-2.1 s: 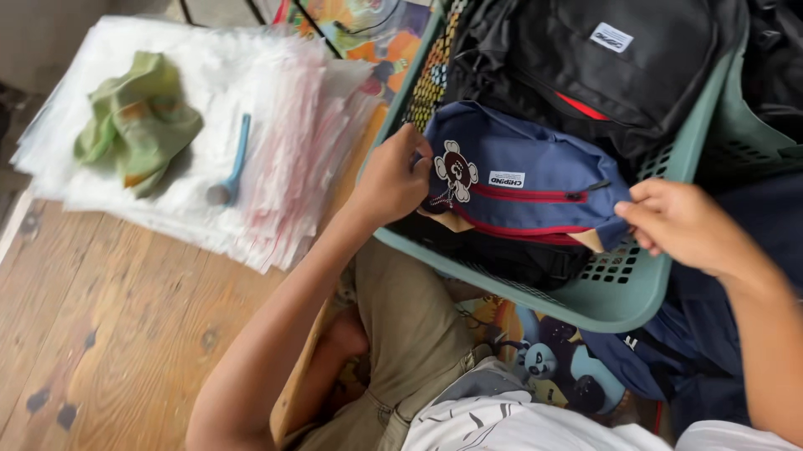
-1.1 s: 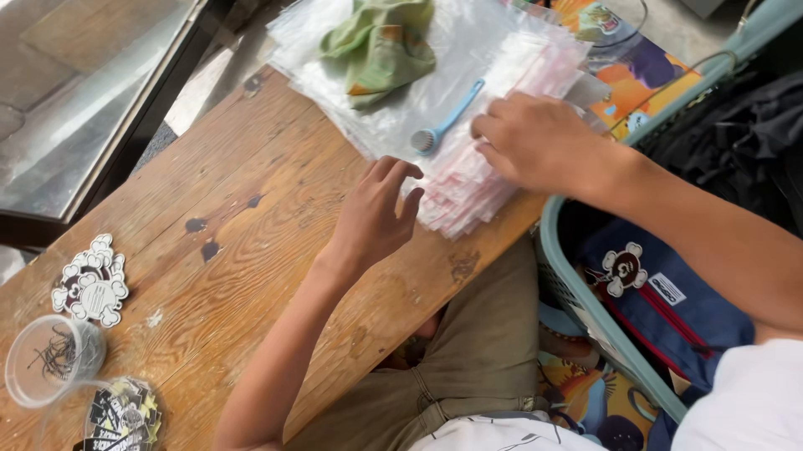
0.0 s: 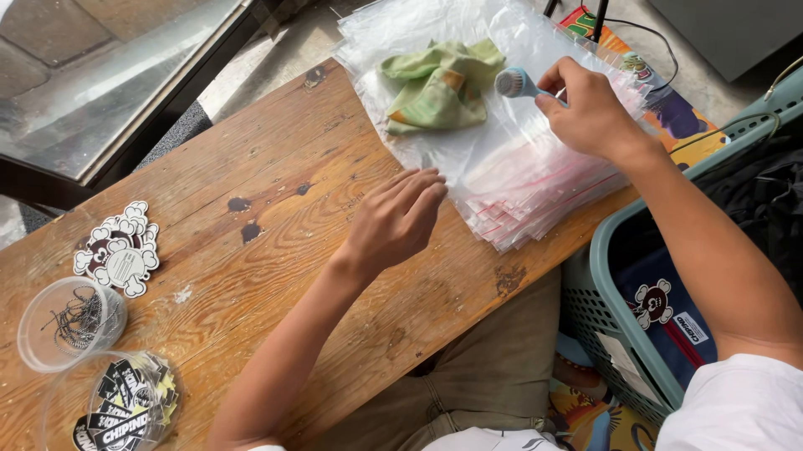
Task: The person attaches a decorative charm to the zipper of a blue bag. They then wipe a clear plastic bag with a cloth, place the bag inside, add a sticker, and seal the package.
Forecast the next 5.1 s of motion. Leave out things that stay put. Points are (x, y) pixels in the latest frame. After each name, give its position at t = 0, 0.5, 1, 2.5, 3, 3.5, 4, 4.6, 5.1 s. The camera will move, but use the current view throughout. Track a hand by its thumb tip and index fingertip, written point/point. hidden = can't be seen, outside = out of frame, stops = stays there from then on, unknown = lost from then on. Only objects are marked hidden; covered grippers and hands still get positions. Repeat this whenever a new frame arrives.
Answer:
green cloth: (439, 88) (378, 176) (336, 195) (374, 361) (314, 246) (295, 126) (319, 222) (334, 164) (412, 152)
small blue brush: (537, 91) (493, 114) (479, 140) stops
clear plastic zip bag: (483, 132) (386, 230) (355, 245) (342, 227) (332, 239) stops
left hand: (437, 193)/(443, 190) (329, 319)/(328, 316) (301, 373)/(306, 365) (259, 305)/(224, 245) (314, 333)/(218, 271) (309, 330)/(229, 267) (319, 338)/(244, 272) (304, 328)/(260, 270) (318, 339)/(267, 272)
right hand: (541, 98)/(543, 93) (505, 124)/(512, 106) (361, 272)/(351, 206) (351, 377)/(326, 389) (282, 294)/(251, 287) (248, 148)/(252, 146) (270, 256)/(257, 242) (307, 175)/(276, 158) (385, 191)/(372, 168)

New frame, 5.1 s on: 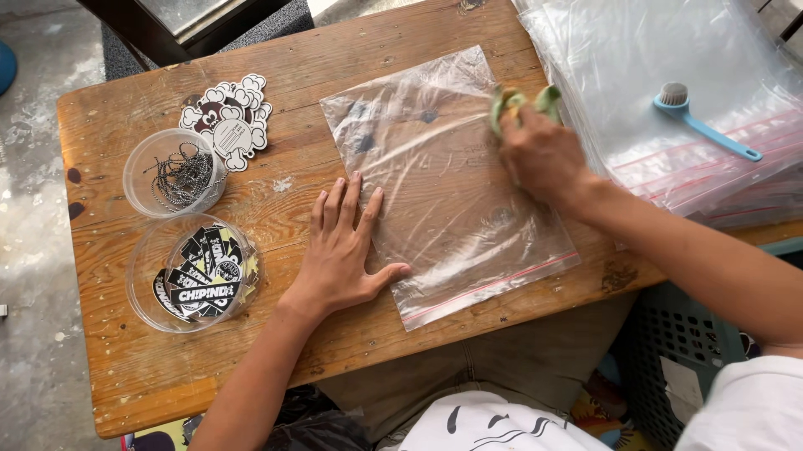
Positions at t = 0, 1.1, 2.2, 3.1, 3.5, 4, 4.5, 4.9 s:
green cloth: (523, 119) (439, 273) (391, 204) (399, 173) (502, 59) (491, 207) (570, 177) (639, 165)
clear plastic zip bag: (448, 185) (447, 183) (437, 191) (439, 184) (442, 187) (435, 186) (443, 186) (530, 192)
left hand: (412, 274)/(380, 192) (373, 228)/(383, 195) (390, 267)/(329, 172) (405, 280)/(360, 182) (405, 286)/(381, 192) (405, 296)/(394, 202) (400, 244)/(404, 244) (414, 193)/(429, 209)
right hand: (509, 149)/(507, 120) (443, 310)/(420, 299) (387, 228)/(373, 211) (380, 198)/(373, 189) (488, 66)/(492, 53) (475, 223)/(465, 207) (562, 174)/(569, 162) (663, 126)/(658, 137)

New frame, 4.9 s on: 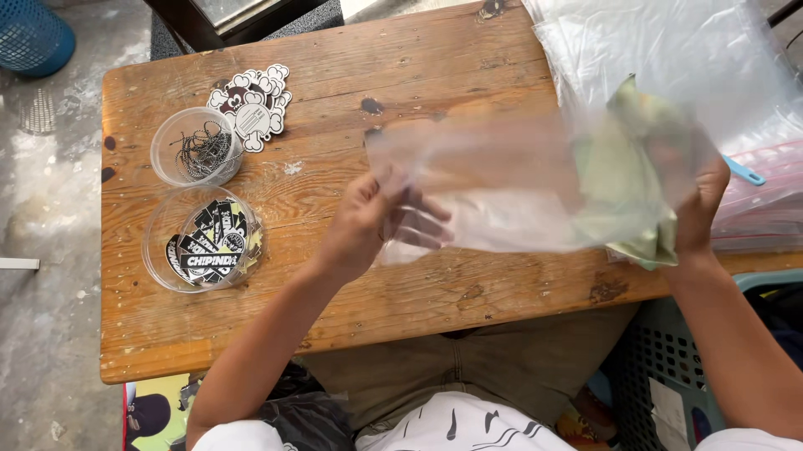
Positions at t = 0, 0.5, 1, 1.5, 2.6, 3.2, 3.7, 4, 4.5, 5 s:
green cloth: (631, 175) (622, 179) (554, 216) (464, 221) (394, 198) (408, 84) (462, 95) (492, 67) (505, 164) (472, 239)
clear plastic zip bag: (514, 188) (454, 182) (446, 198) (449, 196) (444, 182) stops
left hand: (405, 179)/(419, 197) (367, 123)/(385, 149) (379, 197)/(353, 202) (374, 180)/(357, 170) (398, 269)/(352, 170) (400, 268)/(362, 167) (396, 270)/(377, 174) (395, 266)/(381, 178) (394, 276)/(378, 181) (395, 275)/(380, 180)
right hand: (656, 138)/(652, 150) (647, 140)/(646, 142) (557, 195)/(560, 192) (449, 227)/(444, 213) (386, 218)/(378, 198) (385, 87)/(394, 83) (434, 89)/(436, 82) (484, 57)/(491, 58) (483, 175)/(484, 158) (459, 258)/(449, 241)

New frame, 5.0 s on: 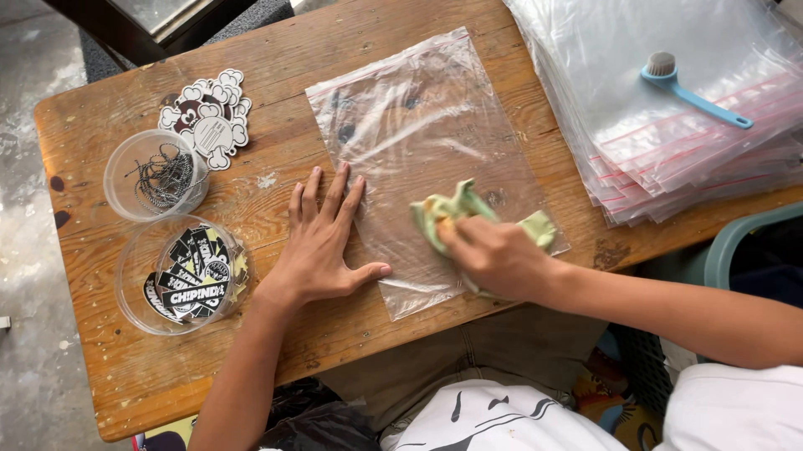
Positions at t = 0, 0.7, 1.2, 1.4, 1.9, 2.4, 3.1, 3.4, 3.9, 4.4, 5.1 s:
green cloth: (467, 225) (424, 271) (395, 234) (419, 301) (377, 168) (418, 54) (454, 185) (524, 150) outside stops
clear plastic zip bag: (433, 173) (435, 169) (435, 173) (439, 176) (432, 173) (437, 174) (431, 174) (436, 176) (431, 172) (473, 155) (419, 161)
left hand: (394, 276)/(362, 179) (356, 214)/(363, 183) (341, 202)/(361, 183) (351, 214)/(363, 183) (392, 270)/(322, 171) (388, 266)/(366, 184) (388, 267)/(370, 184) (388, 263)/(371, 185) (385, 228)/(385, 221) (327, 144)/(345, 158) (435, 285)/(419, 268)
right hand: (456, 247)/(443, 231) (414, 308)/(393, 301) (381, 272)/(365, 267) (407, 327)/(388, 326) (342, 212)/(326, 191) (372, 50)/(388, 52) (439, 188)/(412, 185) (510, 137)/(516, 125) (622, 25)/outside (528, 200)/(509, 173) (510, 193)/(521, 201)

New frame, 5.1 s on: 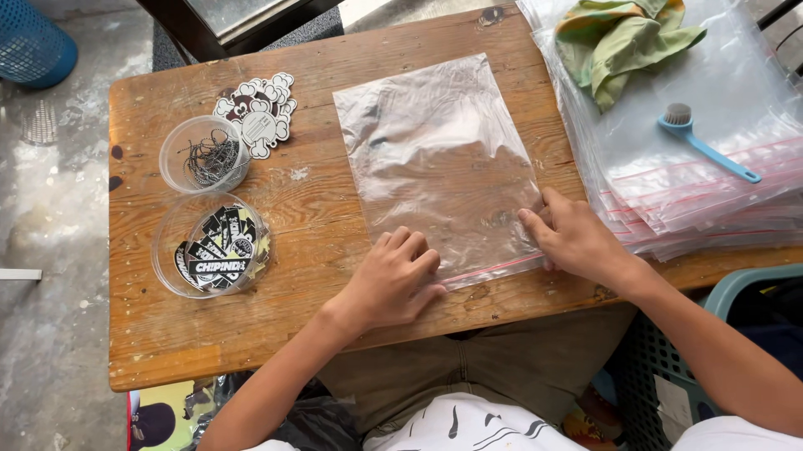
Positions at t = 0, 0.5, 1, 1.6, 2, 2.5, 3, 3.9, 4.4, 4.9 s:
blue pouch with red zipper and charm: hidden hidden hidden hidden hidden hidden outside outside (772, 328) (491, 252)
clear plastic zip bag: (442, 173) (448, 170) (450, 170) (452, 171) (448, 167) (442, 178) (438, 154) stops
left hand: (441, 288)/(428, 270) (443, 284)/(436, 278) (452, 275)/(440, 280) (455, 272)/(447, 270) (405, 282)/(422, 258) (417, 299)/(395, 272) (668, 346)/(653, 323) outside/(799, 329) (740, 184)/(736, 197) (453, 200)/(432, 172)
right hand: (523, 212)/(534, 222) (536, 221)/(551, 213) (471, 269)/(487, 263) (474, 274)/(485, 268) (494, 260)/(504, 253) (547, 264)/(552, 245) (798, 410)/outside outside outside (549, 286)/(582, 234)

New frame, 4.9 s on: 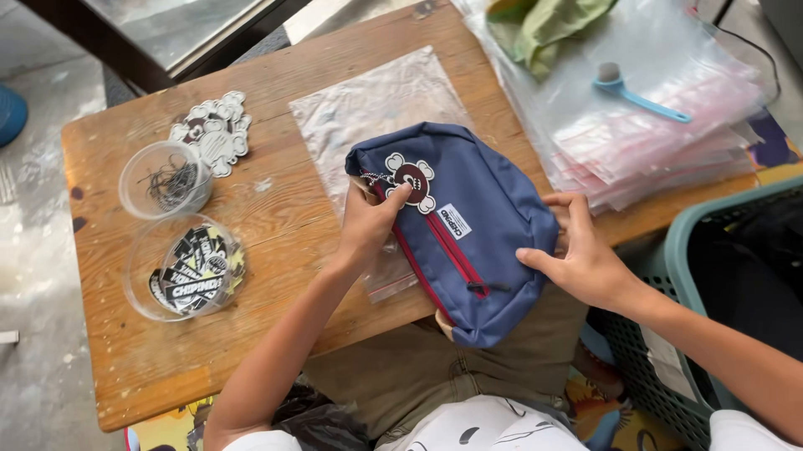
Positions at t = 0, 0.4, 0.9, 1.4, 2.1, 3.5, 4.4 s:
blue pouch with red zipper and charm: (458, 232) (454, 238) (438, 229) (405, 235) (538, 215) (549, 245) (456, 229)
clear plastic zip bag: (383, 132) (383, 132) (383, 132) (383, 132) (397, 157) (390, 135) (377, 139)
left hand: (413, 188)/(390, 165) (405, 194)/(388, 174) (396, 188)/(384, 171) (385, 185)/(368, 169) (449, 258)/(445, 209) (438, 191)/(427, 194) (434, 245)/(414, 211)
right hand: (516, 254)/(539, 201) (491, 206)/(508, 178) (466, 198)/(462, 167) (394, 260)/(395, 183) (532, 192)/(521, 150) (535, 233)/(518, 195) (501, 176)/(494, 152)

